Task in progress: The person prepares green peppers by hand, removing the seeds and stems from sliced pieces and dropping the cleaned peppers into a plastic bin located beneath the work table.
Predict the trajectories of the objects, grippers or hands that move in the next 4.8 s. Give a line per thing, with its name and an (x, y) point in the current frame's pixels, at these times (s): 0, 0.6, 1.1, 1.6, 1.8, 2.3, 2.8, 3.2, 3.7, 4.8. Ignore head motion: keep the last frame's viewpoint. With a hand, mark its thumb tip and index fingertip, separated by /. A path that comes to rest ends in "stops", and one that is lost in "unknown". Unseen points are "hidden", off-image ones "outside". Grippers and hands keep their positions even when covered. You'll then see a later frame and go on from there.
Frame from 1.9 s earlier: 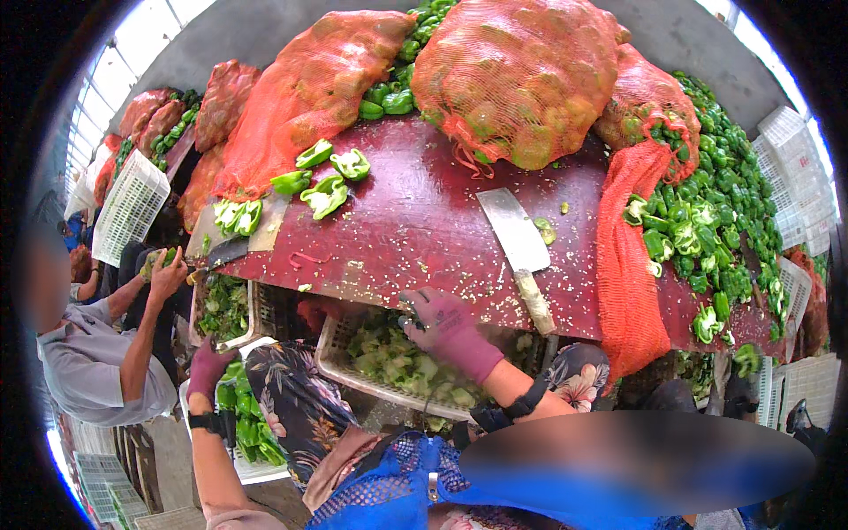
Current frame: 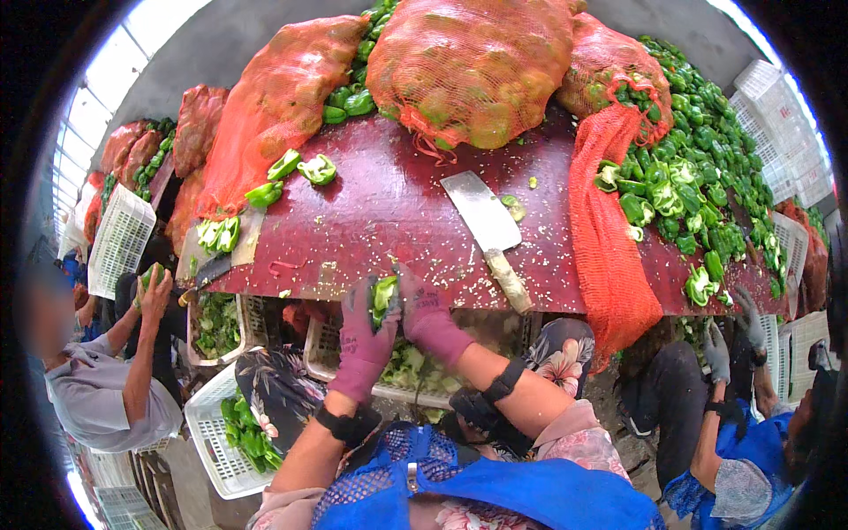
green pepper half: (383, 297) (322, 301) hidden hidden hidden hidden hidden hidden hidden hidden
green pepper half with white core: (317, 170) (317, 170) (317, 170) (317, 170) (314, 167) (338, 183) (369, 282) (365, 302) (356, 307) hidden
left hand: (388, 309)/(369, 278) (318, 317)/(314, 286) (226, 355)/(220, 328) (283, 224)/(277, 195) (324, 193)/(323, 172) (335, 207)/(338, 194) (347, 333)/(363, 296) (369, 323)/(356, 288) (356, 327)/(353, 298) (220, 341)/(203, 326)
right hand: (393, 300)/(401, 262) (386, 298)/(381, 275) (384, 296)/(388, 274) (385, 291)/(393, 267) (386, 292)/(398, 263) (393, 283)/(409, 251) (371, 309)/(377, 275) (374, 316)/(387, 286) (369, 312)/(368, 274) (379, 315)/(385, 286)

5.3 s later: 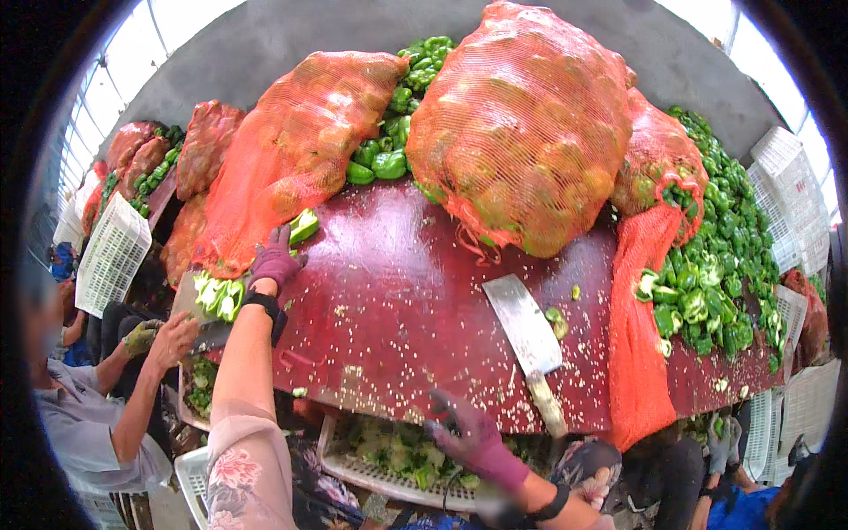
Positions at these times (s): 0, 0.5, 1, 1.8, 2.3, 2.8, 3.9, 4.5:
long green pepper piece: (303, 227) (335, 260) (441, 363) (456, 350) (430, 361) (402, 371) (402, 371) (401, 388)
green pepper piece: (302, 297) (335, 334) (372, 374) (407, 398) (429, 377) (413, 405) hidden hidden
left hand: (305, 259)/(285, 227) (319, 281)/(322, 254) (425, 408)/(429, 366) (442, 350)/(434, 325) (434, 398)/(422, 378) (410, 409)/(409, 382) (378, 375)/(346, 349) (385, 409)/(385, 373)
right hand: (433, 427)/(438, 390) (435, 425)/(437, 388) (449, 391)/(464, 360) (452, 372)/(481, 335) (434, 410)/(458, 358) (439, 405)/(445, 371) (432, 402)/(435, 389) (420, 405)/(413, 392)

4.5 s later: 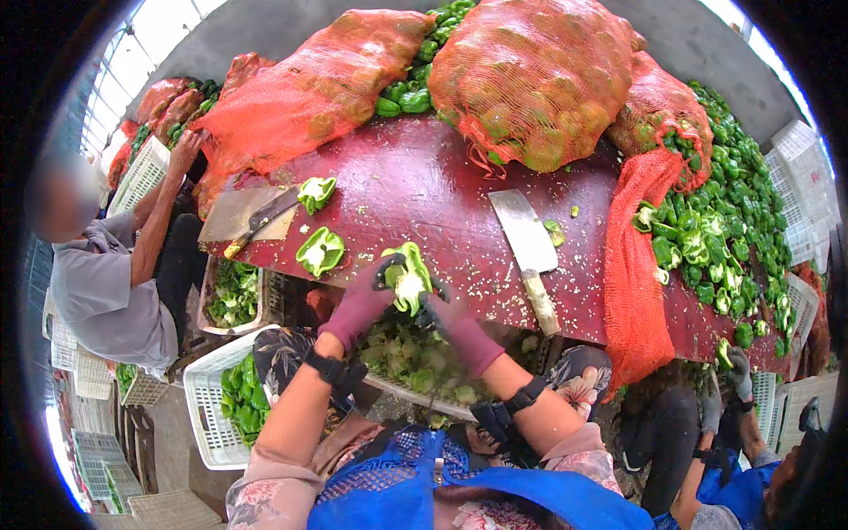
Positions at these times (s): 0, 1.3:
long green pepper piece: (408, 276) (409, 293)
left hand: (391, 293)/(396, 258) (412, 303)/(389, 279)

